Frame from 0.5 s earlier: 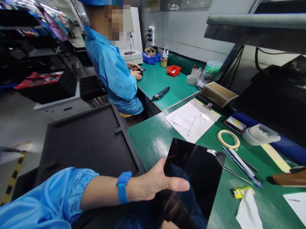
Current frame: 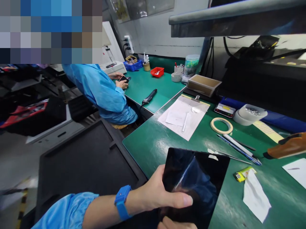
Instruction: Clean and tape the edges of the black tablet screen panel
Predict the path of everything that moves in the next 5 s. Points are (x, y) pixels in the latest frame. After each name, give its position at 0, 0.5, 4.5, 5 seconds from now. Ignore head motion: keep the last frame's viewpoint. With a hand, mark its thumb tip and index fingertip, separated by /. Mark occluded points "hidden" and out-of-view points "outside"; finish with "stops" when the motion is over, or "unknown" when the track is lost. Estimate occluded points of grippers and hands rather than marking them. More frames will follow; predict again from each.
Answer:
black tablet screen panel: (194, 190) (200, 198) stops
left hand: (193, 202)/(186, 175) (194, 203)/(184, 184) (193, 183)/(192, 183) (194, 187)/(193, 185)

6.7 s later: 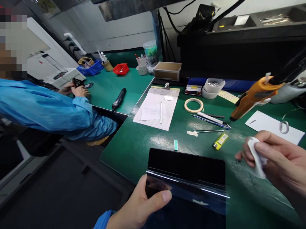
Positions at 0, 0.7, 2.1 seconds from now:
white cleaning cloth: (256, 156) (216, 151) (231, 155)
right hand: (247, 138)/(251, 153) (201, 157)/(213, 159) (216, 161)/(235, 160)

